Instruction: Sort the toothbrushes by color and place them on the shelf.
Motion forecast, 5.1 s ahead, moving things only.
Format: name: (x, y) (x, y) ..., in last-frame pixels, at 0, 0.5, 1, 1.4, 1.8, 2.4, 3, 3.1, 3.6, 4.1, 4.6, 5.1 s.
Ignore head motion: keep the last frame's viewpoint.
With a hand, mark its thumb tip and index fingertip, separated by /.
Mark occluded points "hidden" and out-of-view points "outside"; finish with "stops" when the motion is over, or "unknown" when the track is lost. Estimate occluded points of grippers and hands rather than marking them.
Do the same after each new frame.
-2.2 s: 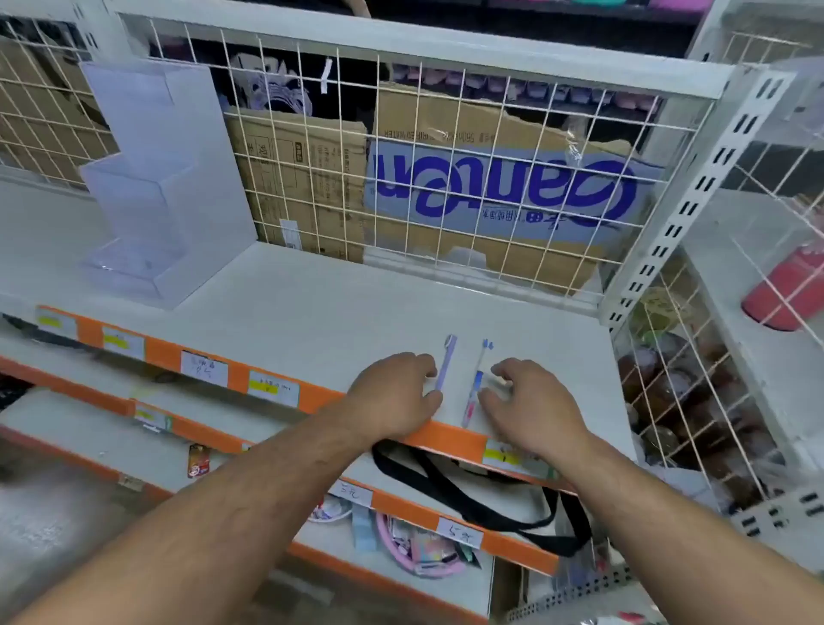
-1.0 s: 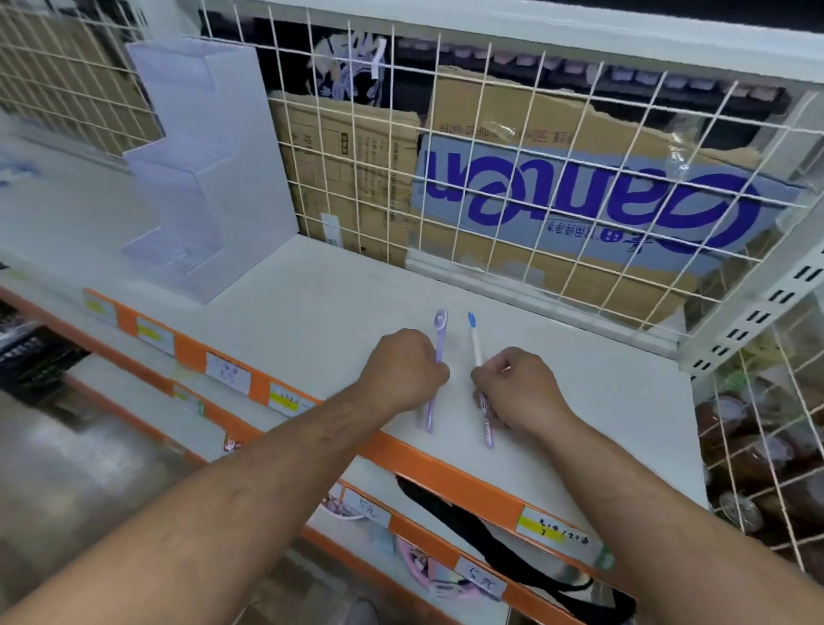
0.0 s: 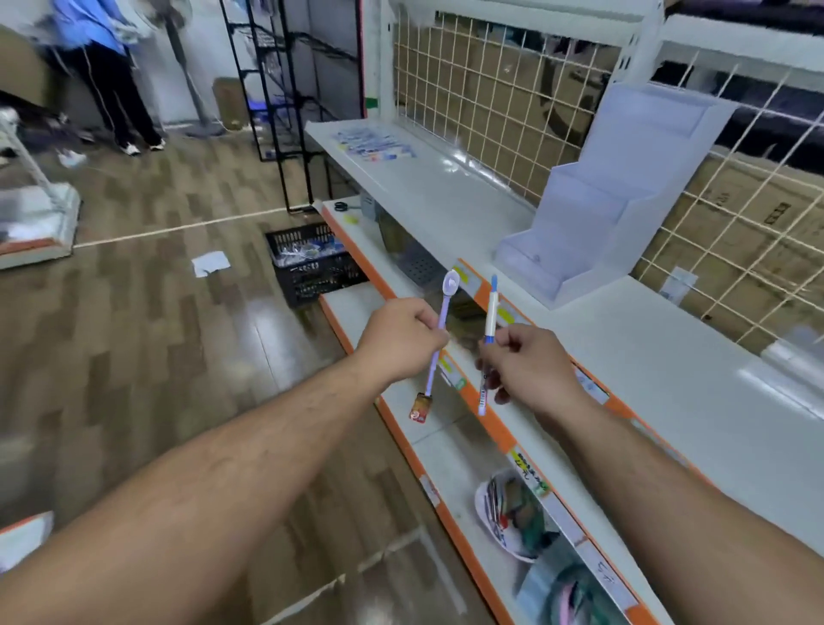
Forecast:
purple toothbrush with round head: (439, 332) (362, 260) (346, 198) (326, 163) (337, 141) (383, 140) (409, 172) (412, 173) (399, 189) (418, 176) stops
white and blue toothbrush with pink end: (488, 344) (403, 263) (379, 198) (353, 162) (366, 142) (401, 141) (419, 174) (421, 177) (433, 188) (460, 206) stops
left hand: (441, 336)/(438, 337) (363, 262)/(361, 261) (346, 198)/(344, 196) (324, 156)/(323, 157) (335, 137)/(333, 136) (380, 135)/(377, 133) (403, 164)/(399, 164) (407, 166)/(402, 161) (425, 163)/(427, 163) (442, 178)/(449, 179) (440, 179)/(446, 180) (412, 159)/(419, 158)
right hand: (489, 351)/(490, 365) (404, 265)/(402, 274) (383, 207)/(378, 207) (352, 167)/(351, 169) (362, 149)/(362, 148) (397, 145)/(395, 142) (416, 175)/(413, 174) (417, 178)/(415, 176) (430, 188)/(430, 186) (457, 206)/(455, 205) (460, 206)/(461, 208) (424, 170)/(445, 170)

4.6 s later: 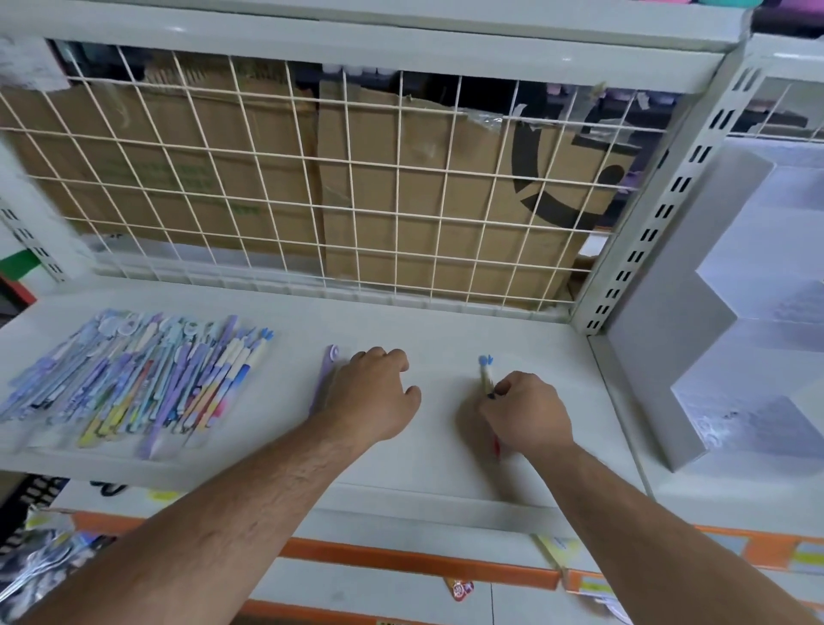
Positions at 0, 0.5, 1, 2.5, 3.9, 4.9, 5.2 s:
white and blue toothbrush with pink end: (491, 402) (485, 369) stops
bunch of white toothbrushes with blue heads: (232, 378) (232, 378) (244, 356) (261, 357) (456, 392) (509, 389) (504, 386)
red toothbrush: hidden hidden hidden hidden (521, 410) (602, 404) (602, 404)
red toothbrush: hidden hidden hidden hidden (462, 433) (540, 416) (569, 391)
left hand: (415, 381)/(405, 366) (330, 379)/(325, 360) (240, 383)/(229, 372) (218, 389)/(235, 370) (469, 396)/(470, 399) (540, 387)/(539, 390) (526, 387)/(527, 395)
right hand: (494, 405)/(494, 405) (380, 388)/(406, 357) (300, 391)/(329, 365) (314, 391)/(326, 379) (523, 436)/(523, 428) (527, 414)/(542, 412) (572, 411)/(572, 400)

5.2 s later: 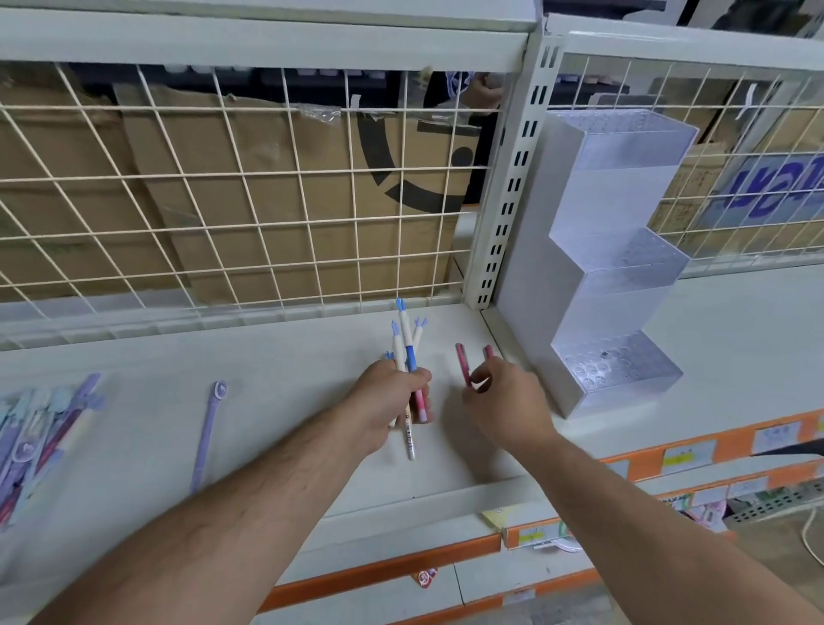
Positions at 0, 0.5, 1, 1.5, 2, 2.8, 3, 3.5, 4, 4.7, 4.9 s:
bunch of white toothbrushes with blue heads: (408, 379) (401, 369) (393, 373) (357, 399) (313, 415) (318, 412) (319, 415) (308, 429) (341, 422) (383, 409) (385, 410)
red toothbrush: (466, 370) (488, 365) (488, 374) (487, 383) stops
left hand: (425, 377)/(427, 384) (418, 367)/(422, 371) (407, 365)/(417, 375) (375, 395)/(391, 395) (337, 395)/(355, 411) (340, 413)/(358, 410) (345, 419)/(362, 418) (332, 407)/(336, 409) (352, 407)/(348, 411) (365, 395)/(370, 396) (366, 391)/(370, 396)
right hand: (472, 388)/(472, 377) (497, 365)/(509, 372) (454, 372)/(461, 373) (370, 375)/(382, 393) (413, 394)/(420, 408) (338, 393)/(350, 400) (345, 398)/(353, 400) (399, 397)/(394, 395) (417, 381)/(420, 391) (440, 380)/(440, 382) (435, 384)/(435, 380)

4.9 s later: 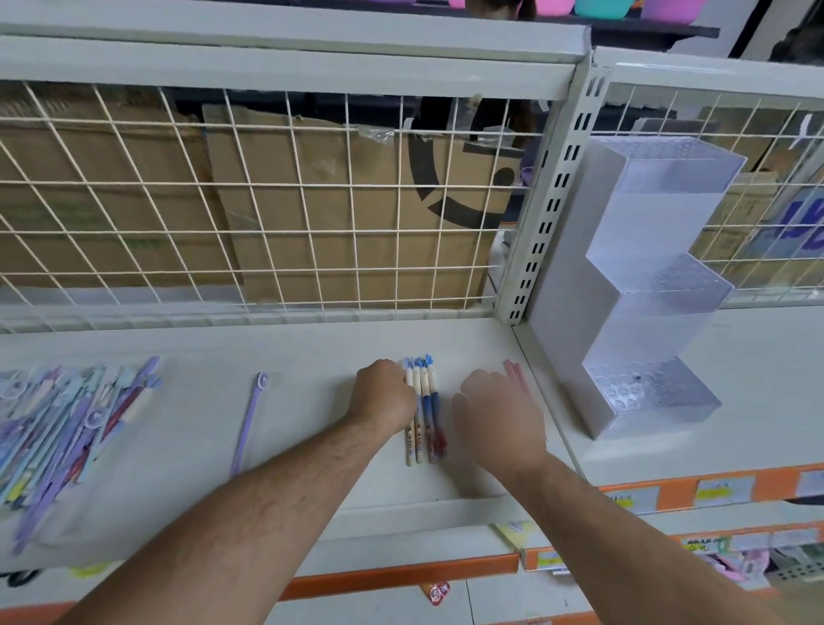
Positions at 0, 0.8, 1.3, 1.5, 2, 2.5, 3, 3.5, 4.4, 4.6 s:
red toothbrush: hidden hidden hidden hidden hidden (141, 376) (162, 380) (225, 390) (500, 398) (511, 400)
bunch of pastel toothbrushes: hidden (70, 438) (93, 388) (107, 382) (144, 402) (116, 379) (121, 379) (193, 384) (399, 372) (416, 371)
plain purple toothbrush: hidden hidden hidden hidden (102, 527) (141, 463) (151, 462) (197, 481) (412, 449) (428, 449)
left hand: (397, 394)/(401, 398) (216, 427)/(213, 403) (93, 444)/(105, 416) (104, 437)/(125, 401) (135, 439)/(151, 414) (134, 382)/(148, 389) (167, 376)/(166, 392) (227, 391)/(238, 389) (414, 377)/(426, 373) (426, 379)/(439, 374)
right hand: (464, 391)/(464, 388) (250, 433)/(267, 395) (173, 442)/(194, 408) (183, 433)/(201, 401) (197, 423)/(211, 394) (126, 432)/(158, 435) (123, 458)/(168, 413) (219, 417)/(220, 442) (518, 419)/(515, 417) (524, 415)/(526, 408)

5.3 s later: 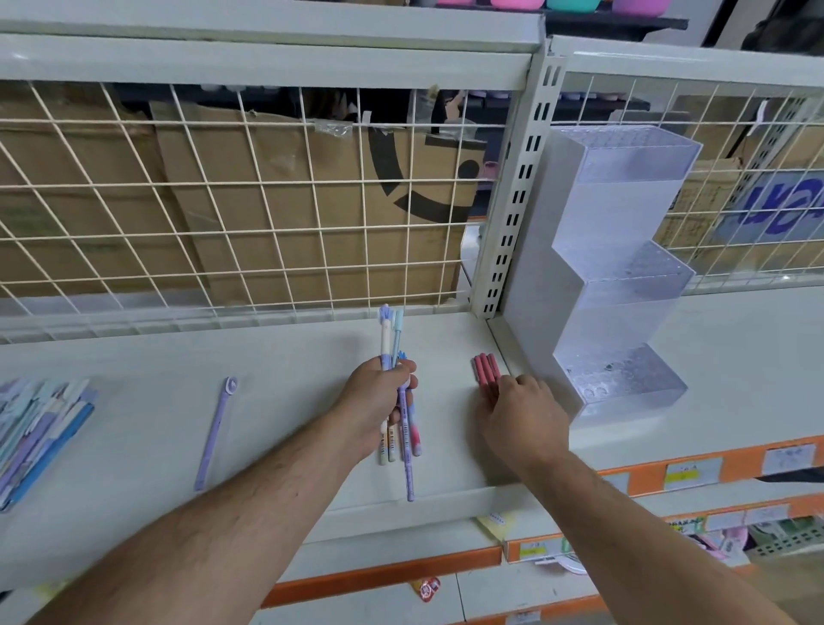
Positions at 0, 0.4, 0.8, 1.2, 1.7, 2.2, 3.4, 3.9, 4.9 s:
red toothbrush: (480, 376) (475, 394) stops
bunch of pastel toothbrushes: (391, 363) (386, 365) (312, 368) (182, 377) (137, 380) (154, 378) (162, 379) (240, 385) (275, 387)
plain purple toothbrush: (406, 442) (406, 441) (342, 439) (245, 446) (203, 424) (186, 425) stops
left hand: (405, 370)/(414, 371) (399, 373)/(412, 370) (336, 378)/(347, 371) (215, 390)/(223, 385) (168, 391)/(180, 394) (179, 395)/(196, 381) (175, 379)/(201, 388) (268, 386)/(263, 390) (279, 405)/(291, 395)
right hand: (493, 390)/(501, 394) (450, 385)/(459, 388) (340, 435)/(350, 426) (257, 436)/(260, 441) (208, 390)/(235, 429) (209, 381)/(208, 396) (235, 411)/(247, 422) (247, 405)/(255, 400) (375, 417)/(366, 411)

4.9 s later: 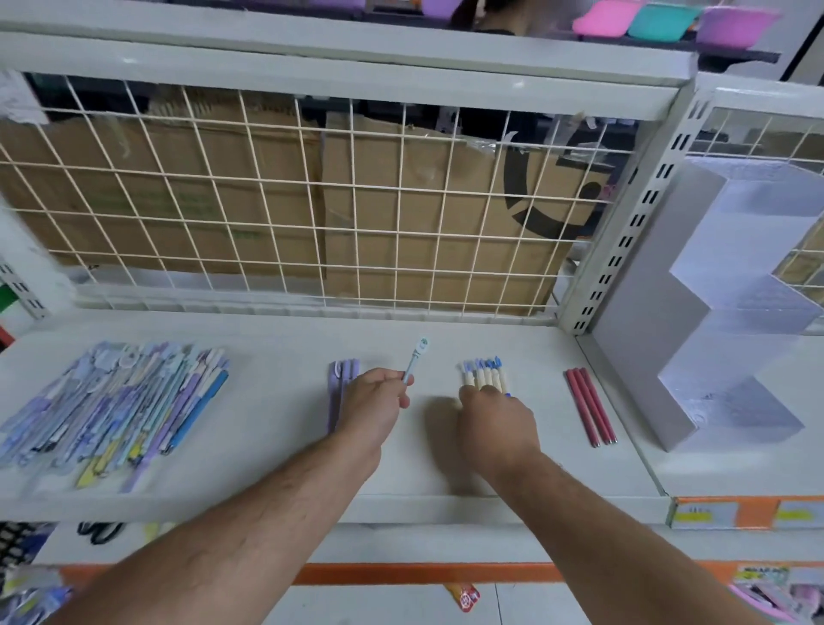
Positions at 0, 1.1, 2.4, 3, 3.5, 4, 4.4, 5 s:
bunch of pastel toothbrushes: (408, 374) (317, 405) hidden (322, 397) stops
solid blue toothbrush: (197, 410) (197, 410) (233, 380) (250, 390) (342, 392) (535, 400) (573, 397) (581, 376)
bunch of white and blue toothbrushes: hidden (186, 400) (224, 382) (243, 401) (331, 403) (466, 412) (508, 404) (527, 395)
left hand: (400, 391)/(413, 384) (304, 410)/(315, 404) (212, 405)/(210, 400) (252, 391)/(246, 397) (346, 386)/(347, 397) (477, 397)/(476, 408) (514, 392)/(518, 406) (539, 384)/(535, 394)
right hand: (481, 415)/(470, 408) (357, 407)/(365, 392) (285, 389)/(285, 381) (280, 408)/(283, 406) (347, 422)/(349, 412) (537, 423)/(539, 411) (582, 416)/(577, 406) (549, 402)/(556, 411)

